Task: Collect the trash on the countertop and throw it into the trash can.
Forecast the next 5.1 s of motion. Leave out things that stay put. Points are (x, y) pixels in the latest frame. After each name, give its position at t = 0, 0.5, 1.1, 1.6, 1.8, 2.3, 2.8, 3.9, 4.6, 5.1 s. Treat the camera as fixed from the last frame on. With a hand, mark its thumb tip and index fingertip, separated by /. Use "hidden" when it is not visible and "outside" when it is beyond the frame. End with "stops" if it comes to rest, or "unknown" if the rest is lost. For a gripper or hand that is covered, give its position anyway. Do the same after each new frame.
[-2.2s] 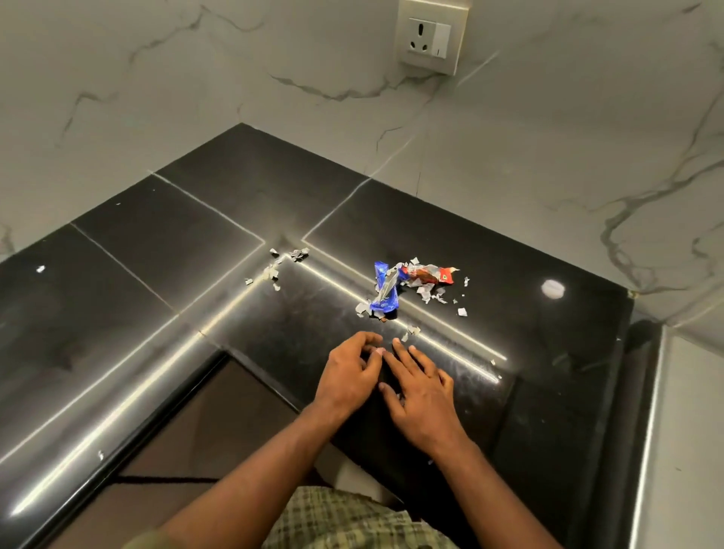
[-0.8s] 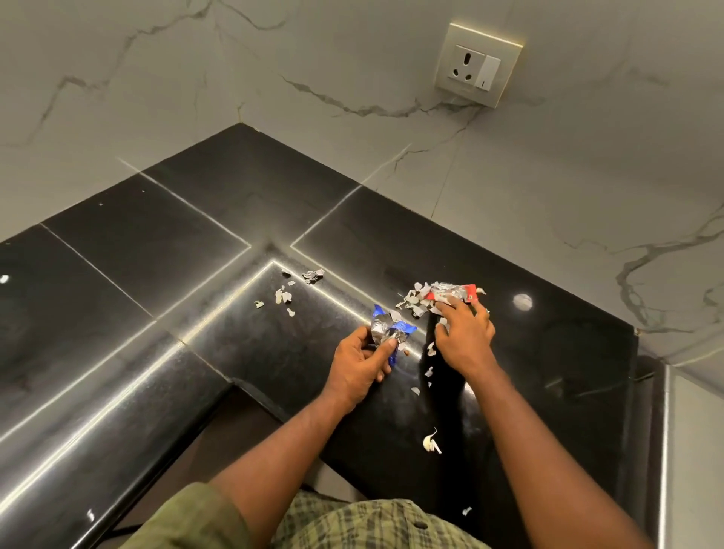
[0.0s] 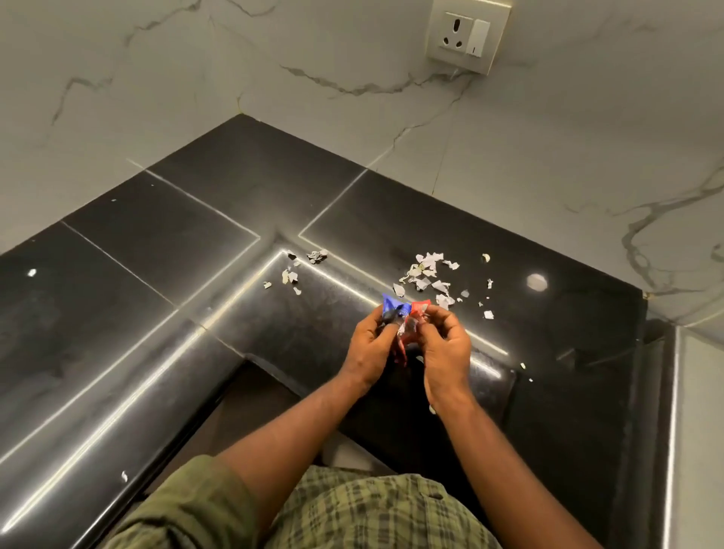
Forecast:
blue foil wrapper: (395, 309) (350, 395) outside outside outside outside outside outside outside hidden
red foil wrapper: (414, 319) (371, 395) outside outside outside outside outside outside outside hidden
left hand: (398, 321)/(407, 313) (345, 394)/(375, 390) outside outside outside outside outside outside outside/(332, 512) (387, 412)/(379, 389)
right hand: (419, 322)/(419, 311) (380, 401)/(370, 390) outside outside outside outside outside outside (379, 517)/(358, 502) (396, 423)/(395, 384)

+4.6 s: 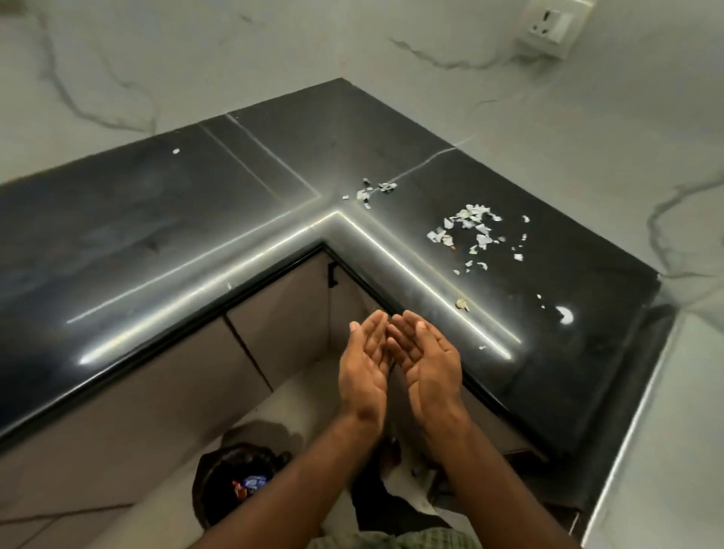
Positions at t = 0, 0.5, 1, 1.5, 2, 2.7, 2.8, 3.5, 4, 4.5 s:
left hand: (358, 322)/(386, 314) (429, 286)/(423, 277) (426, 263)/(422, 253) (422, 256)/(423, 244) (424, 242)/(413, 239) stops
right hand: (417, 325)/(404, 315) (432, 302)/(436, 278) (443, 273)/(453, 243) (516, 263)/(552, 265) (483, 260)/(493, 249) (472, 277)/(478, 261) (475, 290)/(489, 269) (503, 294)/(533, 291) (471, 327)/(512, 289) (462, 301)/(503, 287)

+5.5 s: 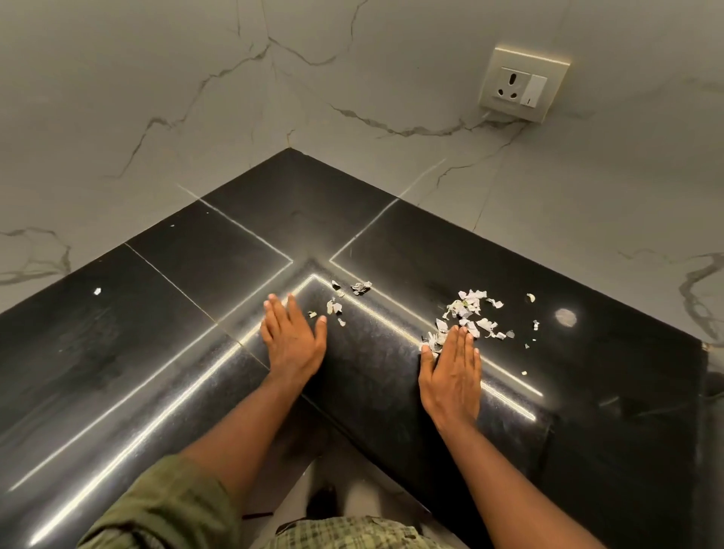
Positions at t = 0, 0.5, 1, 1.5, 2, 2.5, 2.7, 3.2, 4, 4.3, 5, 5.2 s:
pile of white garlic peels: (466, 316) (466, 316) (466, 316) (466, 316) (466, 316) (432, 323) (436, 325) (437, 325) (420, 343) (422, 345) (406, 340) (405, 340)
left hand: (320, 317)/(288, 297) (411, 343)/(388, 311) (348, 287)/(321, 272) (418, 321)/(408, 295) (399, 319)/(396, 303) (400, 316)/(397, 301) (399, 318)/(398, 303) (403, 319)/(399, 304) (386, 316)/(391, 305) (387, 325)/(395, 314) (381, 316)/(388, 306) (379, 316)/(388, 306)
right hand: (430, 347)/(458, 329) (436, 345)/(461, 327) (437, 344)/(463, 327) (439, 341)/(463, 325) (530, 340)/(559, 339) (438, 328)/(448, 306) (498, 318)/(511, 307) (504, 280)/(510, 274) (495, 336)/(481, 327) (531, 352)/(506, 341) (442, 335)/(444, 320) (456, 377)/(465, 357)

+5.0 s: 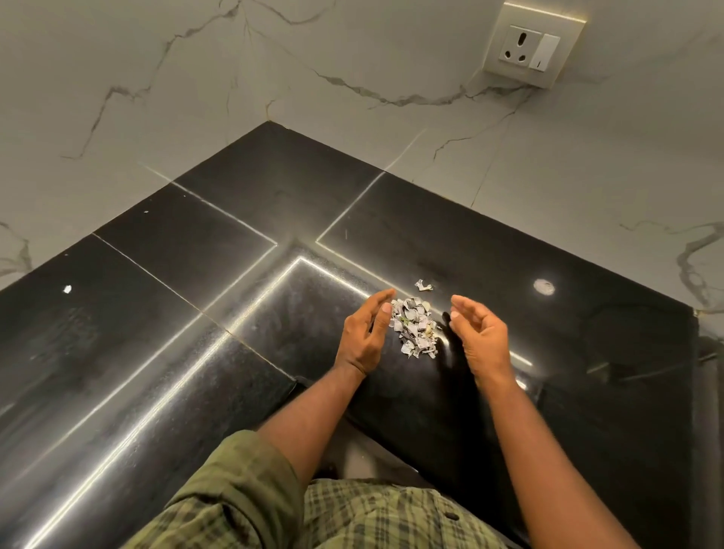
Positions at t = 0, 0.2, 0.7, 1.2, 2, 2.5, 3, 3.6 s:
pile of white garlic peels: (415, 326) (414, 326) (410, 318) (396, 318) (402, 308) hidden hidden (498, 352)
left hand: (389, 302)/(393, 291) (387, 302)/(393, 291) (377, 297)/(384, 291) (367, 292)/(375, 285) (363, 290)/(369, 281) (368, 292)/(372, 282) (371, 293)/(378, 285) (456, 325)/(460, 309)
right hand: (450, 318)/(451, 303) (466, 359)/(473, 338) (405, 346)/(427, 317) (369, 343)/(415, 287) (380, 318)/(428, 277) (383, 315)/(389, 312) (414, 306)/(430, 339) (509, 316)/(509, 346)

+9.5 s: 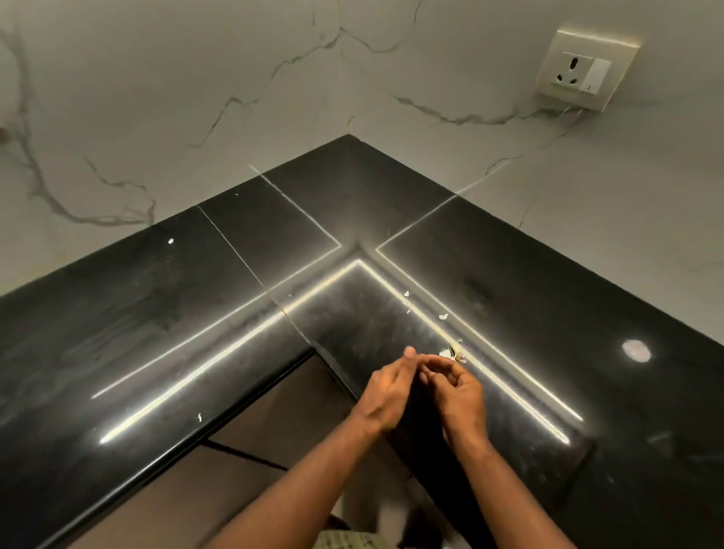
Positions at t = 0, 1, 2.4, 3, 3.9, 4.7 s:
small bunch of white peel bits: (451, 353) (451, 353) (406, 311) (390, 333) hidden hidden
left hand: (415, 348)/(435, 362) (380, 290)/(380, 320) (356, 276)/(372, 307) (354, 276)/(372, 305) (307, 384)/(328, 367) (319, 369)/(323, 355)
right hand: (423, 369)/(419, 359) (420, 365)/(451, 342) (399, 306)/(413, 294) (399, 338)/(390, 322) (358, 353)/(349, 335) (307, 378)/(296, 360)

